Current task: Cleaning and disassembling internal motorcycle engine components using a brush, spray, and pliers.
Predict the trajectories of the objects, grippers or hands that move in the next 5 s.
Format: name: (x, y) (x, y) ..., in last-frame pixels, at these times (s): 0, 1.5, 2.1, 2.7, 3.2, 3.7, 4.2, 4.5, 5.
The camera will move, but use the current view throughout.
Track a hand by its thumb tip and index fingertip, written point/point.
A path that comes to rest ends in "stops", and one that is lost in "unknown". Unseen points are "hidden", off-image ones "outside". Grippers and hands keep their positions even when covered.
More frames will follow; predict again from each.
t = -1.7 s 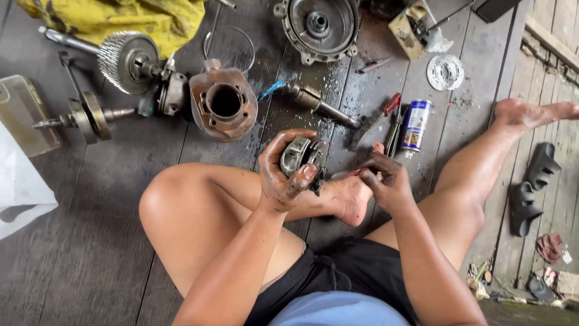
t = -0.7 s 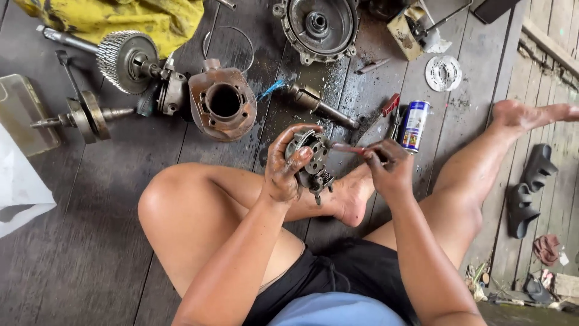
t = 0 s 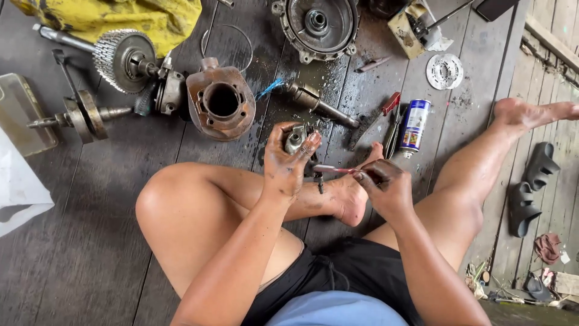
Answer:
grey metal gear selector housing: (299, 148) (318, 156) (313, 152) (309, 145) (295, 139) (300, 146) (323, 156) (330, 157) (301, 140)
red toothbrush: (351, 171) (354, 177) (353, 170) (355, 174) (351, 170) (366, 166) (361, 136) (353, 112) (346, 172)
left hand: (319, 143)/(308, 130) (339, 158)/(323, 150) (331, 153)/(316, 142) (328, 142)/(314, 133) (318, 130)/(303, 124) (296, 120)/(287, 111) (301, 140)/(305, 131) (317, 155)/(321, 124) (285, 131)/(290, 116)
right hand: (355, 172)/(360, 172) (358, 176)/(368, 174) (360, 173)/(370, 173) (364, 177)/(373, 178) (358, 175)/(371, 180) (370, 171)/(375, 176) (344, 156)/(360, 142) (354, 127)/(347, 129) (349, 177)/(341, 176)

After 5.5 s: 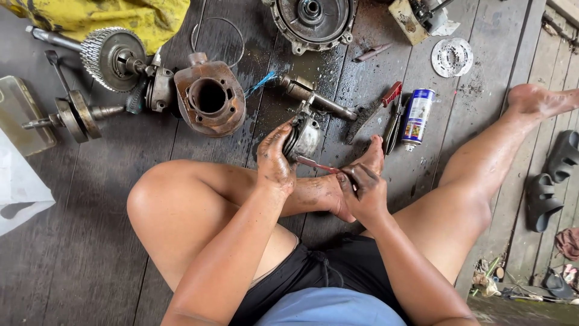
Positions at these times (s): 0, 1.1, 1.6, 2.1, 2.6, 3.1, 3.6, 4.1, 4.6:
grey metal gear selector housing: (304, 138) (308, 143) (305, 142) (305, 143) (306, 147) (309, 151) (311, 156) (311, 163) (315, 172)
red toothbrush: (333, 170) (344, 169) (337, 173) (337, 176) (342, 178) (350, 168) (351, 176) (359, 174) (363, 173)
left hand: (290, 130)/(295, 119) (290, 131)/(301, 124) (285, 130)/(295, 127) (286, 130)/(293, 126) (291, 132)/(303, 126) (296, 141)/(310, 130) (301, 145)/(317, 129) (296, 150)/(319, 135) (301, 155)/(328, 143)
right hand: (341, 175)/(340, 174) (350, 172)/(349, 175) (343, 175)/(344, 175) (342, 177)/(344, 176) (343, 180)/(348, 185) (358, 174)/(355, 176) (354, 178)/(352, 178) (364, 176)/(358, 176) (368, 176)/(359, 177)

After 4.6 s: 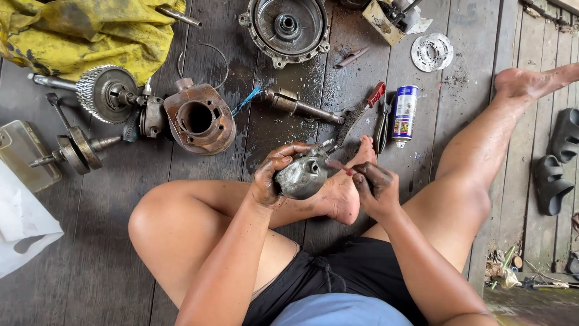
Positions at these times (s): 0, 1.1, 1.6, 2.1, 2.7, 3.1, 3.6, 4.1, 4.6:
grey metal gear selector housing: (302, 175) (305, 181) (301, 180) (302, 156) (297, 147) stops
red toothbrush: (350, 171) (351, 174) (338, 187) (338, 169) (327, 172) (336, 159) (346, 158) (330, 169) (335, 161)
left hand: (287, 161)/(312, 146) (291, 168)/(319, 151) (290, 166)/(315, 149) (293, 151)/(301, 130) (288, 144)/(292, 124) (281, 145)/(285, 126) (287, 147)/(288, 128) (284, 147)/(286, 125) (289, 147)/(288, 122)
right hand: (355, 174)/(348, 175) (356, 174)/(347, 177) (344, 187)/(337, 187) (346, 173)/(347, 174) (335, 178)/(338, 179) (341, 168)/(345, 167) (351, 166)/(353, 165) (336, 176)/(341, 175) (340, 168)/(346, 167)

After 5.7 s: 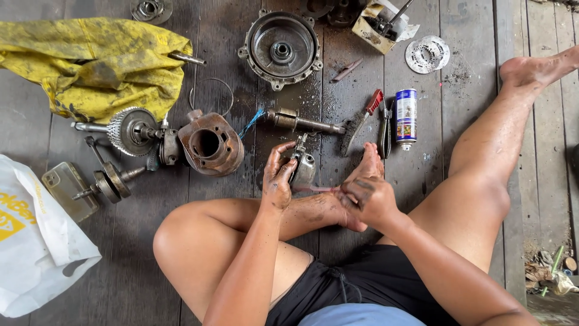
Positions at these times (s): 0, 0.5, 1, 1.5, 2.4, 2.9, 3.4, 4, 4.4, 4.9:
grey metal gear selector housing: (302, 167) (301, 169) (298, 168) (295, 165) (295, 157) (297, 157) (299, 158) (306, 165) (308, 166) (289, 161)
red toothbrush: (333, 189) (332, 191) (331, 192) (325, 193) (324, 184) (329, 179) (333, 179) (337, 182) (325, 167) (293, 165)
left hand: (294, 162)/(295, 145) (288, 159)/(291, 143) (286, 161)/(293, 145) (282, 158)/(288, 143) (284, 154)/(274, 136) (295, 154)/(278, 131) (293, 153)/(280, 133) (299, 160)/(292, 137) (307, 159)/(296, 138) (278, 151)/(274, 137)
right hand: (339, 195)/(343, 190) (338, 195)/(344, 193) (336, 197)/(340, 195) (328, 187)/(337, 187) (327, 186)/(333, 186) (337, 179)/(340, 176) (343, 179)/(348, 173) (342, 180)/(346, 173) (334, 171)/(331, 163) outside

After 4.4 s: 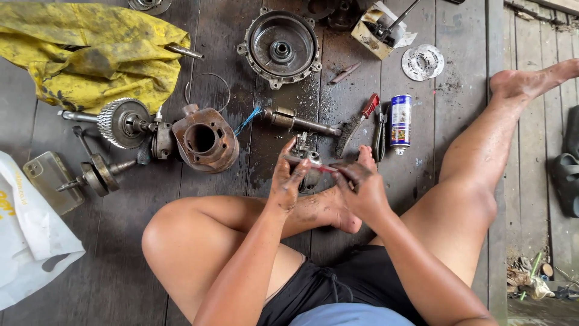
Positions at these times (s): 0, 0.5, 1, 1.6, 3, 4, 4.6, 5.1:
grey metal gear selector housing: (308, 168) (288, 161) (290, 162) (287, 160) (298, 174) (300, 168) (303, 177) (306, 183)
red toothbrush: (325, 168) (292, 166) (292, 168) (290, 168) (350, 174) (343, 177) (349, 179) (350, 174)
left hand: (307, 160)/(297, 139) (278, 151)/(274, 137) (277, 155)/(276, 141) (275, 153)/(276, 139) (283, 158)/(293, 144) (297, 166)/(295, 147) (297, 167)/(300, 148) (305, 179)/(309, 156)
right hand: (334, 173)/(332, 165) outside outside (540, 65)/outside (360, 174)/(354, 180) (354, 178)/(356, 182) (356, 178)/(356, 181) (357, 174)/(359, 178)

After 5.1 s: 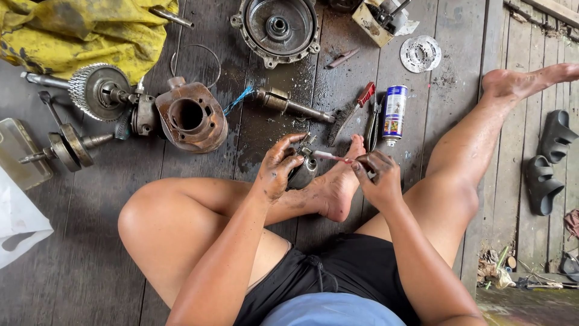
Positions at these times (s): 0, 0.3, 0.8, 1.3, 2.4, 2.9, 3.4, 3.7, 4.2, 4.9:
grey metal gear selector housing: (301, 168) (304, 173) (308, 184) (309, 186) (317, 182) (321, 186) (324, 186) (306, 165) (311, 166) (303, 159)
red toothbrush: (347, 161) (346, 173) (351, 164) (350, 162) (361, 173) (350, 176) (356, 174) (385, 158) (359, 158) (347, 163)
left hand: (301, 163)/(306, 140) (307, 167)/(315, 141) (305, 170)/(321, 154) (307, 173)/(323, 154) (332, 191)/(331, 159) (337, 195)/(334, 164) (335, 195)/(334, 165) (311, 156)/(307, 143) (325, 170)/(313, 145) (322, 168)/(306, 145)
right hand: (355, 162)/(356, 166) (349, 173)/(350, 176) (352, 165)/(349, 169) (356, 162)/(356, 164) (361, 168)/(359, 175) (350, 171)/(351, 177) (350, 175)/(356, 172) (388, 153)/(373, 164) (359, 158)/(362, 164) (354, 166)/(367, 177)

